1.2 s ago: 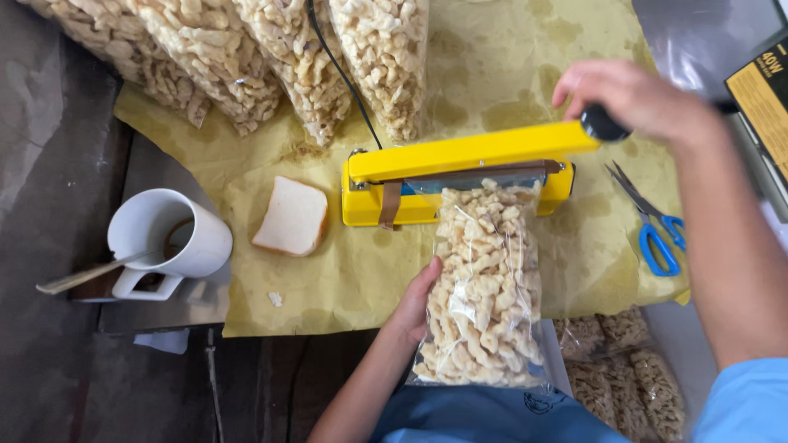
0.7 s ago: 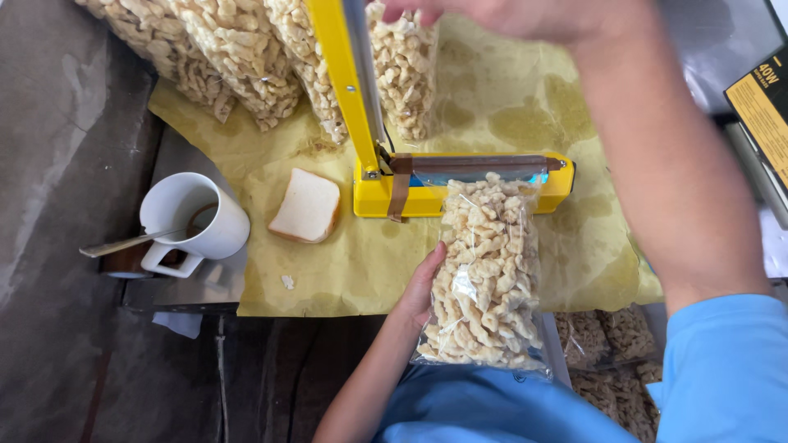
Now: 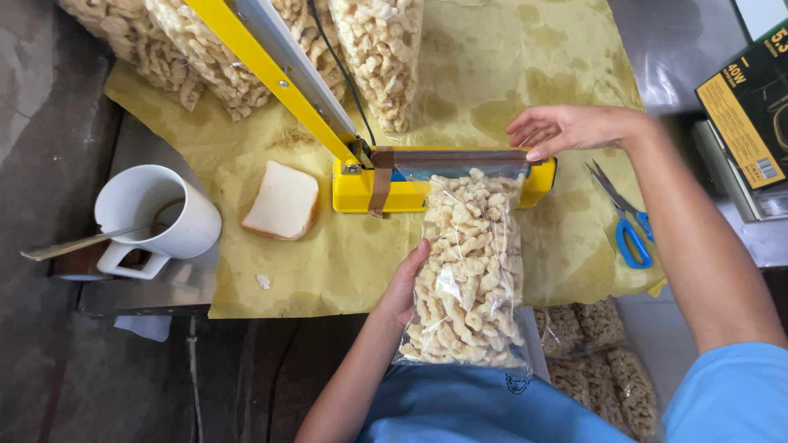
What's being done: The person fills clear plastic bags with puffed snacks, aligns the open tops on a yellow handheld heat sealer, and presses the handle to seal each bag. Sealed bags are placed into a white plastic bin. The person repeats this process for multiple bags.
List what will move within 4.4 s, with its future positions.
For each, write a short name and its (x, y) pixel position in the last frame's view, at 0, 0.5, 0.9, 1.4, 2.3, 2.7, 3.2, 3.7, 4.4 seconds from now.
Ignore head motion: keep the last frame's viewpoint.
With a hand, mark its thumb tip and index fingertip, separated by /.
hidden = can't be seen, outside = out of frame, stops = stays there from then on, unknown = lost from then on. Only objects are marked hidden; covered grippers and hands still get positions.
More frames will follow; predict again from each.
clear plastic bag of puffed snacks: (468, 268) (470, 268) (470, 269) (468, 270) (486, 288) (523, 298) (679, 407) outside outside
left hand: (425, 241)/(463, 242) (427, 241)/(465, 242) (427, 242)/(464, 242) (420, 241)/(463, 244) (460, 303)/(470, 243) (479, 307)/(505, 258) (513, 285)/(513, 283) (509, 278)/(511, 288) (508, 289)/(510, 293)
right hand: (529, 158)/(510, 134) (476, 158)/(469, 137) (406, 160)/(405, 143) (451, 153)/(451, 145) (527, 198)/(518, 196) (613, 238)/(611, 232) outside outside outside

